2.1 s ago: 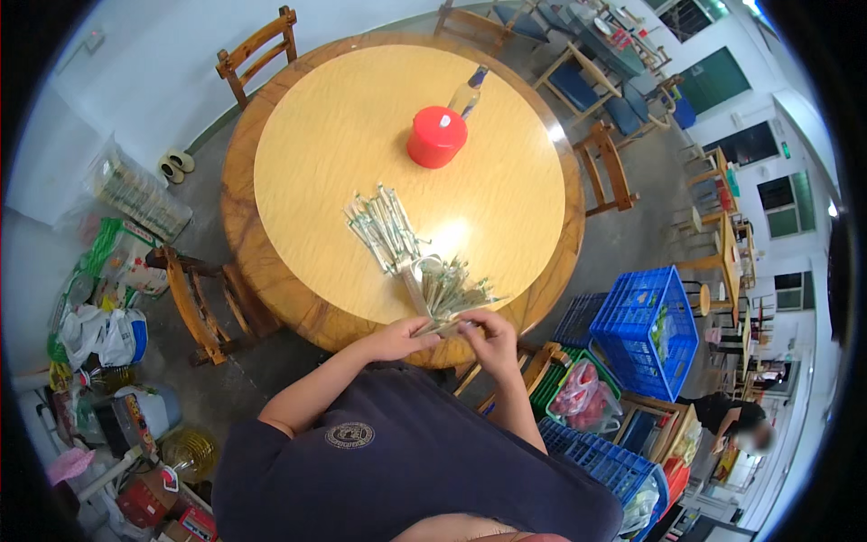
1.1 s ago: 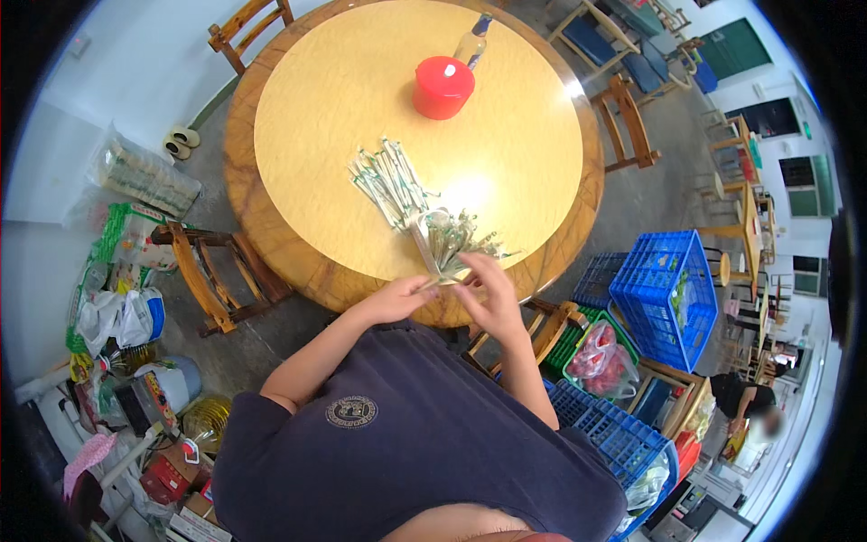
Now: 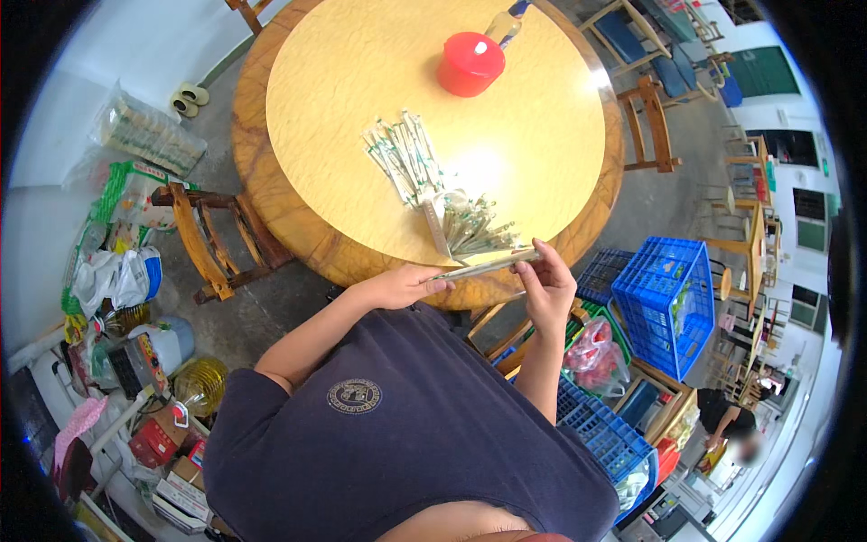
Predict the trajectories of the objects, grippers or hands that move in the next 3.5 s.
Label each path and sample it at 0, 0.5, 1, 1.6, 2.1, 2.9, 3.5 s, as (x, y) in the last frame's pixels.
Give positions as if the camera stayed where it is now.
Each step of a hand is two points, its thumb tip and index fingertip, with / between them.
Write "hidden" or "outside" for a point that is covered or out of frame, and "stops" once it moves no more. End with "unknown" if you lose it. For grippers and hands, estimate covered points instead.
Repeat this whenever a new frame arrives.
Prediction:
wrapped disposable chopsticks: (485, 266) (496, 263) (482, 272) (486, 266) (480, 264) (433, 235) (516, 242)
left hand: (447, 285)/(450, 286) (430, 264)/(436, 255) (446, 293)/(445, 287) (451, 289)/(452, 280) (445, 288)/(444, 280) (420, 266)/(418, 264) (420, 238)/(422, 233)
right hand: (519, 265)/(529, 241) (534, 264)/(550, 242) (504, 268)/(528, 233) (510, 260)/(531, 233) (503, 259)/(521, 230) (477, 248)/(478, 231) (523, 245)/(535, 232)

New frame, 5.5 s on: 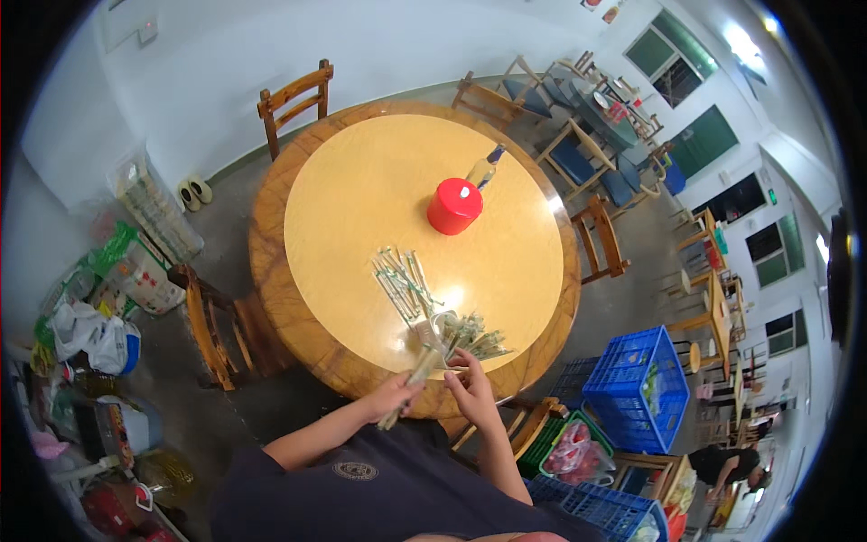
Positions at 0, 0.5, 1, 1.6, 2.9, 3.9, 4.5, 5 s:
bunch of wrapped disposable chopsticks: (413, 383) (461, 432) (471, 441) (419, 419) (430, 375) (421, 370) (462, 391) (427, 383)
left hand: (418, 379)/(422, 382) (471, 432)/(472, 436) (482, 439)/(481, 442) (427, 422)/(428, 420) (434, 384)/(437, 386) (423, 378)/(428, 379) (464, 400)/(467, 395) (436, 393)/(437, 395)
right hand: (450, 376)/(458, 354) (490, 425)/(500, 408) (495, 431)/(499, 414) (449, 412)/(459, 396) (492, 357)/(502, 336) (497, 346)/(500, 333) (488, 381)/(490, 364) (546, 381)/(548, 372)

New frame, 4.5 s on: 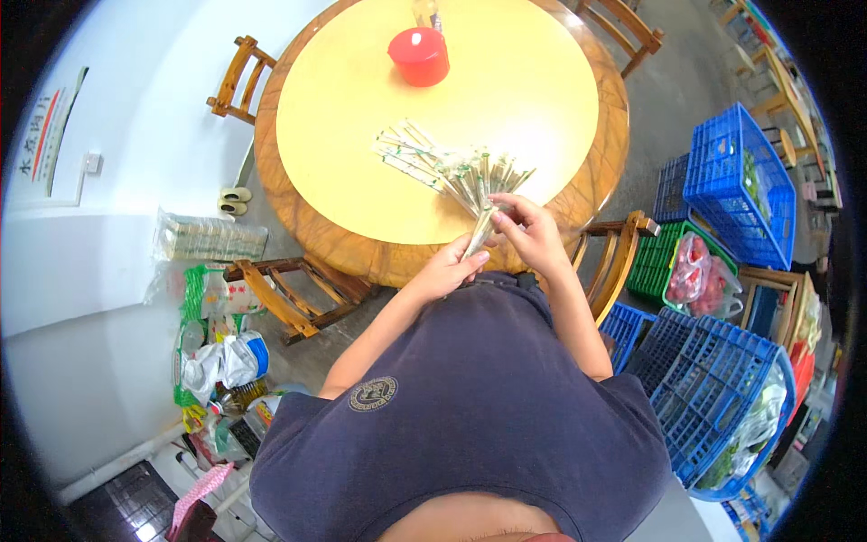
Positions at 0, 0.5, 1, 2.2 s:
bunch of wrapped disposable chopsticks: (475, 241) (442, 247) (460, 252) (434, 249)
wrapped disposable chopsticks: hidden (516, 224) (497, 251) (475, 186)
left hand: (484, 251)/(493, 243) (455, 254)/(463, 255) (465, 265)/(464, 259) (441, 259)/(440, 258)
right hand: (497, 218)/(492, 196) (564, 194)/(564, 181) (516, 205)/(514, 185) (488, 181)/(485, 176)

